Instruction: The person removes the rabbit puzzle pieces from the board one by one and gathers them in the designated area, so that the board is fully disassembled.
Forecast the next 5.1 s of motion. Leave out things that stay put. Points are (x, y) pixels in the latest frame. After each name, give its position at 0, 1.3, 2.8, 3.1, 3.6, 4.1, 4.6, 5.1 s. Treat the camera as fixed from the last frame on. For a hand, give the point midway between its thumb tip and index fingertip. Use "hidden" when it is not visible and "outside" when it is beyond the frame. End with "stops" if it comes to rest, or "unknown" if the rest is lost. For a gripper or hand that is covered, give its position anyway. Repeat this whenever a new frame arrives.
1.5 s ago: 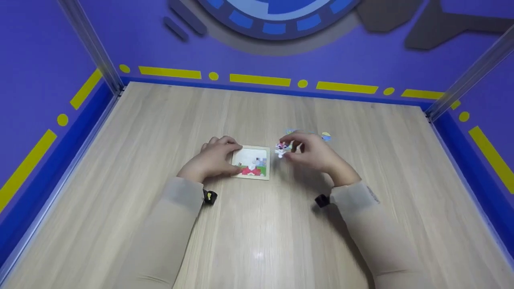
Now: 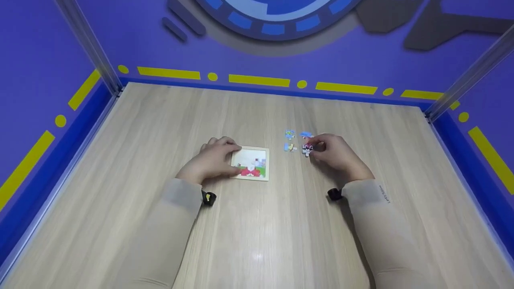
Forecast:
pale blue and white puzzle piece: (259, 162) (259, 162) (258, 163) (259, 163) (259, 163) (259, 161) (278, 155) (309, 148)
right hand: (313, 152) (273, 150) (258, 167) (258, 167) (257, 167) (257, 163) (277, 160) (310, 150)

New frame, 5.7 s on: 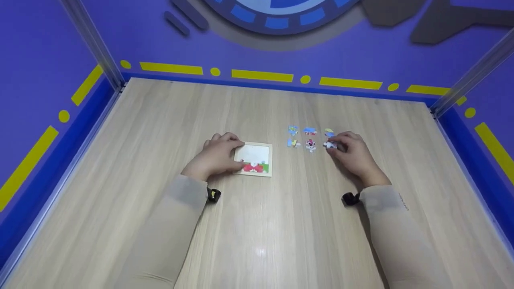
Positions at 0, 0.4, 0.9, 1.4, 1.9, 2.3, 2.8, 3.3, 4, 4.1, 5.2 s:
right hand: (330, 148) (330, 150) (332, 147) (320, 144) (278, 143) (255, 144) (250, 156) (247, 163) stops

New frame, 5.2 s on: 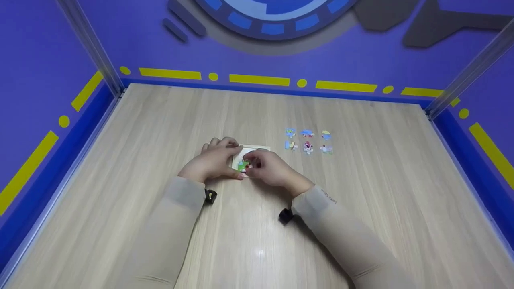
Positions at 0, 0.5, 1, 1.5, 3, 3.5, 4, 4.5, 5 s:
mostly green corner puzzle piece: (243, 165) (260, 163) (282, 163) (288, 165) hidden (290, 163) stops
right hand: (247, 168) (265, 165) (287, 166) (292, 168) (255, 166) (254, 172) stops

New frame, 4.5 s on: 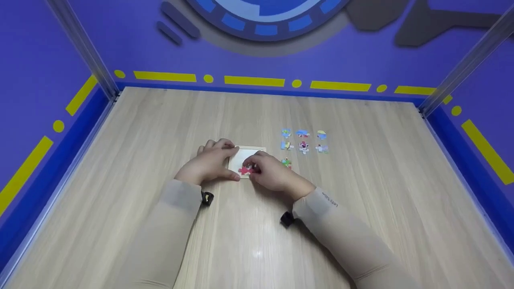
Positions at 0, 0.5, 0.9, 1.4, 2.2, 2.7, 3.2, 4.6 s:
red and white puzzle piece: (246, 170) (245, 169) (250, 169) (271, 167) (305, 157) (306, 161) stops
right hand: (251, 173) (250, 172) (254, 172) (274, 171) (309, 160) (310, 163) (306, 165) (258, 176)

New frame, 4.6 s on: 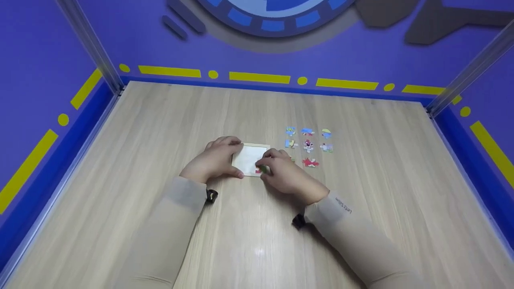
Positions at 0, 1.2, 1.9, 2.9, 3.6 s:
green and red corner puzzle piece: (262, 169) (262, 167) (265, 164) (323, 162) (332, 165)
right hand: (261, 174) (262, 174) (266, 168) (323, 164) (332, 167)

